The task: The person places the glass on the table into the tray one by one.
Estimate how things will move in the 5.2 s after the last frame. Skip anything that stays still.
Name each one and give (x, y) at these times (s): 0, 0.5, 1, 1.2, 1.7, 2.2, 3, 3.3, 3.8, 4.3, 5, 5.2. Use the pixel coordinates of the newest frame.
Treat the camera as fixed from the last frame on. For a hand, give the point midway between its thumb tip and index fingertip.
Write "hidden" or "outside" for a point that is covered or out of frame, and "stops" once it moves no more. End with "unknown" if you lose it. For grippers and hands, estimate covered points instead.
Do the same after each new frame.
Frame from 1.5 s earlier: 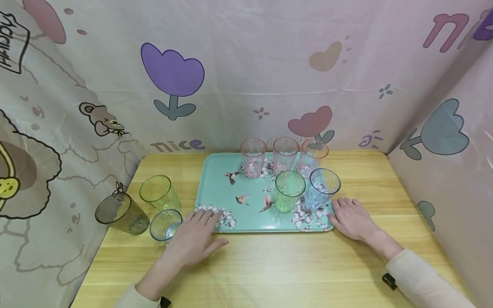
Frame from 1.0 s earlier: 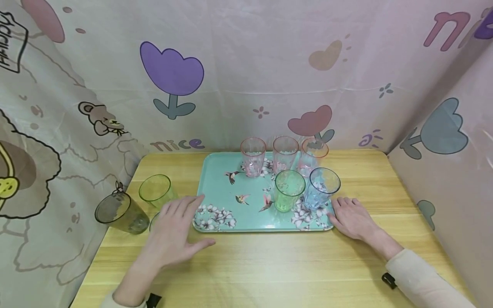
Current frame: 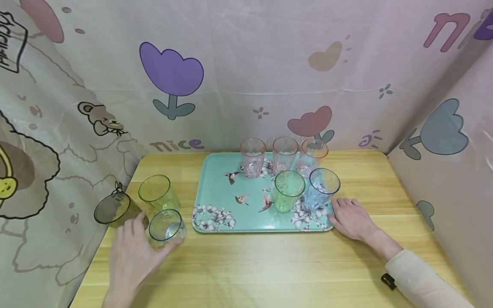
short blue glass: (168, 229) (168, 229) (168, 229) (168, 229) (172, 226) (171, 225) (173, 225) (174, 225) (178, 225) (183, 225) (196, 223) (200, 222)
left hand: (156, 230) (155, 243) (157, 241) (156, 238) (156, 234) (160, 232) (162, 231) (165, 230) (167, 232) (173, 232) (187, 229) (192, 228)

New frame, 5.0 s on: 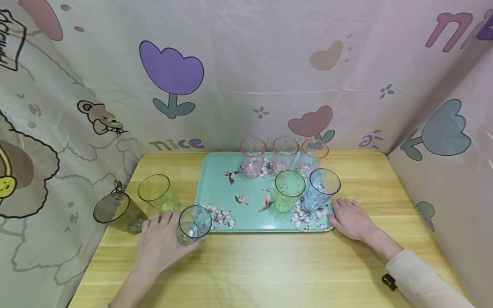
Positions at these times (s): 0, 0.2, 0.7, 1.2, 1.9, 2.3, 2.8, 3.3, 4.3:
short blue glass: (195, 225) (200, 224) (215, 219) (223, 212) (235, 200) (246, 197) (249, 194) (252, 193) (254, 193)
left hand: (186, 229) (191, 228) (204, 225) (212, 219) (226, 204) (237, 201) (242, 196) (246, 194) (249, 192)

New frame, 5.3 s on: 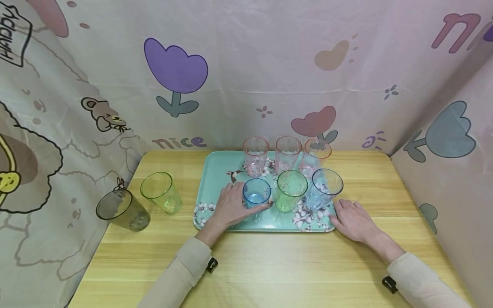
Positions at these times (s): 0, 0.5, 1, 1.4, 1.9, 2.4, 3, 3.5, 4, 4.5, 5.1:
left hand: (252, 196) (250, 197) (244, 196) (234, 199) (222, 203) (205, 204) (158, 203) (120, 202) (101, 208) (101, 214) (107, 218)

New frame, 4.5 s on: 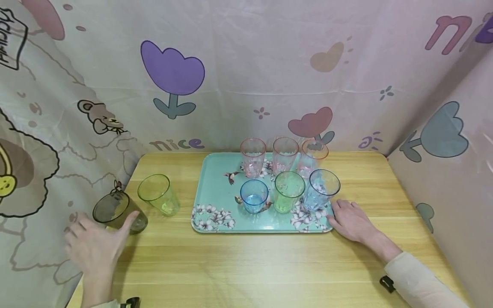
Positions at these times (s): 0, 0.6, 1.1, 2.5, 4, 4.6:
dark smoky gray glass: (119, 211) (119, 211) (119, 211) (128, 219) (160, 224) (172, 219)
left hand: (98, 217) (104, 221) (107, 221) (119, 232) (146, 235) (161, 227)

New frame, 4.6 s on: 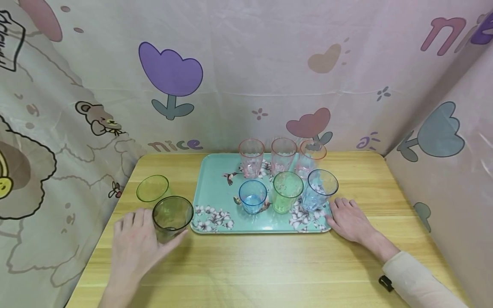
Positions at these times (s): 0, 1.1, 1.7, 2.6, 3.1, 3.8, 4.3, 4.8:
dark smoky gray glass: (172, 219) (210, 199) (213, 186) (218, 171) (219, 164) (218, 159) stops
left hand: (160, 228) (199, 205) (206, 189) (211, 173) (211, 162) (210, 156) stops

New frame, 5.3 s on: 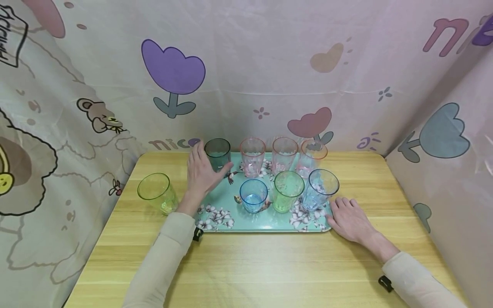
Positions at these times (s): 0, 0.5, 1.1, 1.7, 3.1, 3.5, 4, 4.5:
left hand: (211, 151) (215, 156) (205, 169) (163, 182) (143, 195) (145, 198) (147, 197) (149, 197)

